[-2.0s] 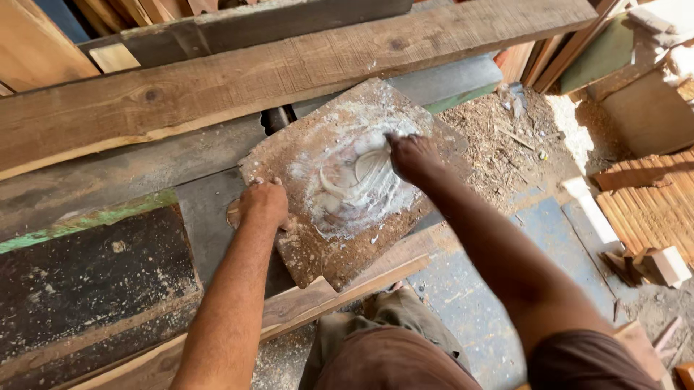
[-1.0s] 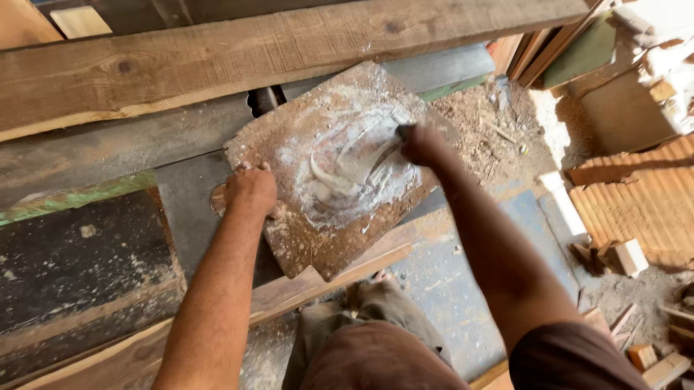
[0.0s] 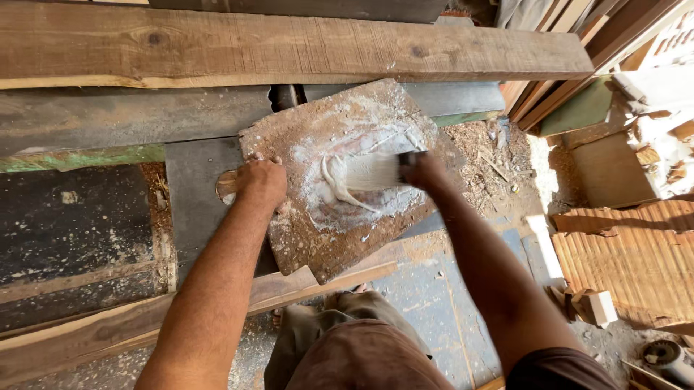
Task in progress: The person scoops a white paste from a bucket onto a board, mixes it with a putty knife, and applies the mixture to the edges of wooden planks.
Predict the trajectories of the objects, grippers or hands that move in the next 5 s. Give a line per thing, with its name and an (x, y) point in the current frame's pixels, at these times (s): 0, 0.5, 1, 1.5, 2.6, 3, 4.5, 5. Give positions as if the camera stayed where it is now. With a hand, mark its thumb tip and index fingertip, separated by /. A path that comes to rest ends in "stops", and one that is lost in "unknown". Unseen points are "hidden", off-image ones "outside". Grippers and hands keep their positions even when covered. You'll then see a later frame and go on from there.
metal putty knife: (399, 167) (345, 181) (355, 197) (392, 158) (341, 169) (353, 191) (361, 187) (404, 173)
left hand: (277, 184)/(264, 184) (270, 177)/(268, 160) (274, 183)/(263, 181) (275, 177)/(264, 173) (274, 179)/(269, 163) (273, 178)/(270, 165) (279, 205)/(271, 163) (279, 209)/(261, 187)
right hand: (401, 168)/(408, 166) (360, 183)/(338, 193) (362, 195)/(356, 186) (384, 170)/(379, 160) (354, 169)/(354, 161) (371, 175)/(362, 166) (369, 175)/(364, 179) (413, 181)/(413, 172)

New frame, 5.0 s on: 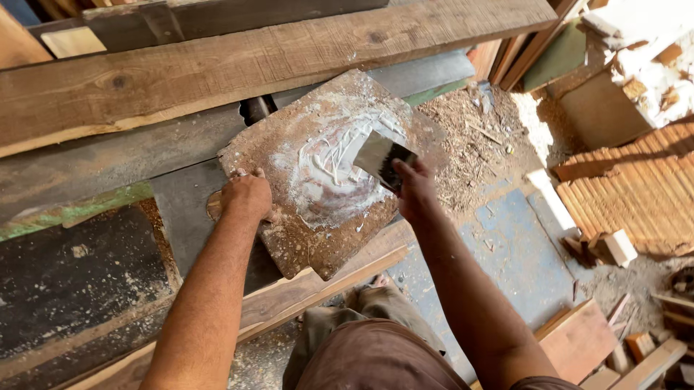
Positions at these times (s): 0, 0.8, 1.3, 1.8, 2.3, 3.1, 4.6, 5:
metal putty knife: (384, 158) (409, 192) (561, 373) outside outside outside outside outside
left hand: (271, 218)/(250, 201) (287, 229)/(265, 201) (475, 265)/(479, 249) outside outside outside outside outside
right hand: (394, 164)/(392, 156) (425, 204)/(423, 204) outside outside outside outside outside outside

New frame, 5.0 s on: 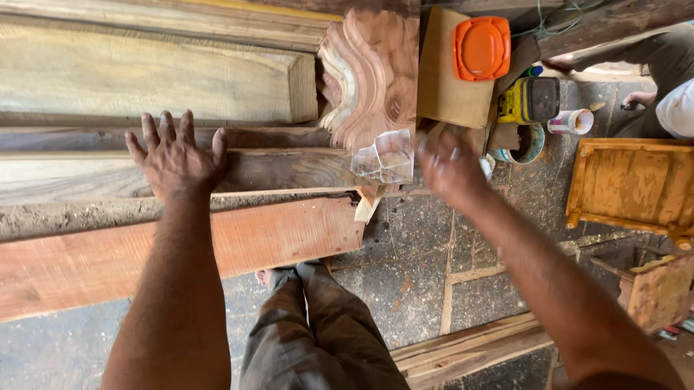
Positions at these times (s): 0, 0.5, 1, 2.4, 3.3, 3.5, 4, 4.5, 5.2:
metal putty knife: (427, 146) (381, 9) (418, 11) (391, 12) (405, 86) stops
left hand: (222, 138)/(186, 114) (220, 140)/(185, 121) (221, 139)/(186, 123) (216, 135)/(188, 128) (218, 136)/(193, 134) (218, 139)/(194, 139) (220, 140)/(196, 137) (218, 138)/(196, 134) (218, 140)/(199, 140)
right hand: (421, 159)/(415, 151) (380, 40)/(381, 16) (410, 32)/(411, 14) (383, 38)/(388, 28) (414, 90)/(446, 79) (375, 57)/(405, 23) (317, 39)/(336, 12) (263, 36)/(303, 16) (289, 24)/(300, 22)

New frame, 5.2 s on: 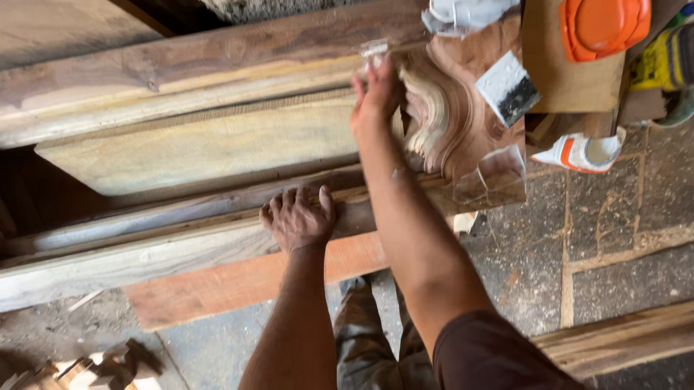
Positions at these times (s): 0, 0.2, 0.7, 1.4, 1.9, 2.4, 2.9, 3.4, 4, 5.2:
metal putty knife: (507, 89) (507, 89) (507, 89) (507, 89) (507, 89) (507, 89) (507, 89) (507, 89) (507, 89) (523, 102)
wooden frame with curved end piece: (244, 241) (244, 241) (244, 241) (244, 241) (244, 241) (244, 241) (244, 241) (282, 240) (301, 260) (271, 267)
left hand: (322, 194)/(305, 193) (324, 196)/(308, 192) (323, 195)/(307, 194) (324, 192)/(305, 194) (322, 195)/(306, 194) (323, 192)/(303, 191) (331, 192)/(307, 186) (305, 259)/(281, 210) (295, 214)/(268, 197) (295, 218)/(273, 208)
right hand: (373, 66)/(381, 56) (330, 69)/(337, 58) (294, 105)/(323, 66) (366, 88)/(396, 56) (333, 73)/(378, 41) (295, 110)/(293, 70) (382, 256)/(395, 219) (343, 243)/(339, 206) (427, 242)/(415, 224) (536, 118)/(536, 114)

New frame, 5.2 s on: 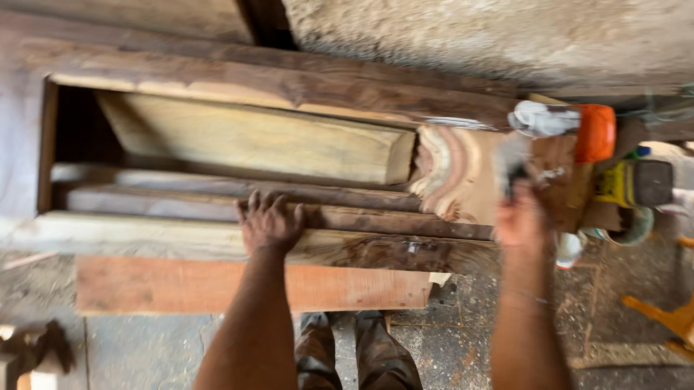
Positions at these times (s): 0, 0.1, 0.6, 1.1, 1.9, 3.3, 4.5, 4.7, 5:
metal putty knife: (512, 168) (448, 149) (480, 127) (354, 116) (281, 120) hidden outside outside outside
wooden frame with curved end piece: (266, 244) (286, 245) (282, 246) (276, 247) (258, 243) (197, 237) (161, 206) (177, 228) (168, 223)
left hand: (302, 206)/(283, 194) (301, 207)/(283, 195) (297, 209)/(278, 196) (298, 207)/(281, 196) (302, 213)/(278, 192) (291, 209)/(281, 196) (283, 215)/(278, 183) (278, 213)/(274, 180) (276, 220)/(274, 188)
right hand: (520, 183)/(521, 181) (462, 165)/(465, 162) (492, 135)/(499, 135) (359, 133)/(374, 133) (281, 155)/(269, 132) (47, 85)/(71, 84) (6, 229)/outside outside outside

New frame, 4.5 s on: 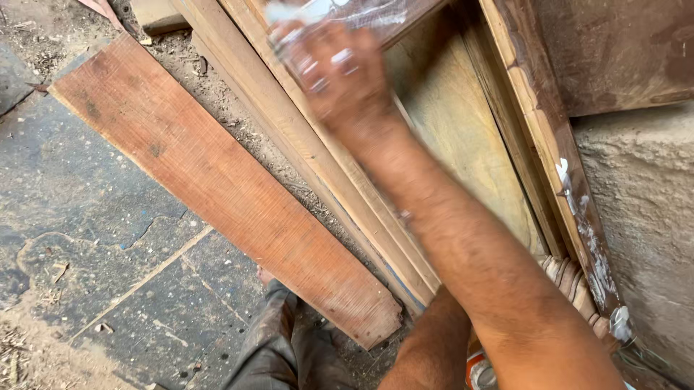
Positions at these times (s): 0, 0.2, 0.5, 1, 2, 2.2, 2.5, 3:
metal putty knife: (286, 22) (310, 23) (341, 25) (309, 34) (257, 49) (274, 56) (288, 49) (306, 56)
wooden frame with curved end piece: (407, 163) (400, 191) (403, 182) (405, 196) (402, 154) (406, 152) (392, 185) (416, 197)
left hand: (515, 277)/(520, 245) (516, 273)/(520, 240) (517, 280)/(521, 248) (522, 280)/(509, 261) (513, 285)/(506, 260) (514, 286)/(508, 260) (514, 278)/(511, 252) (509, 292)/(510, 264)
right hand: (320, 59)/(310, 40) (345, 27)/(338, 20) (356, 47)/(323, 37) (381, 23)/(380, 25) (289, 67)/(297, 62) (279, 110)/(270, 70) (309, 84)/(298, 60) (354, 76)/(318, 63)

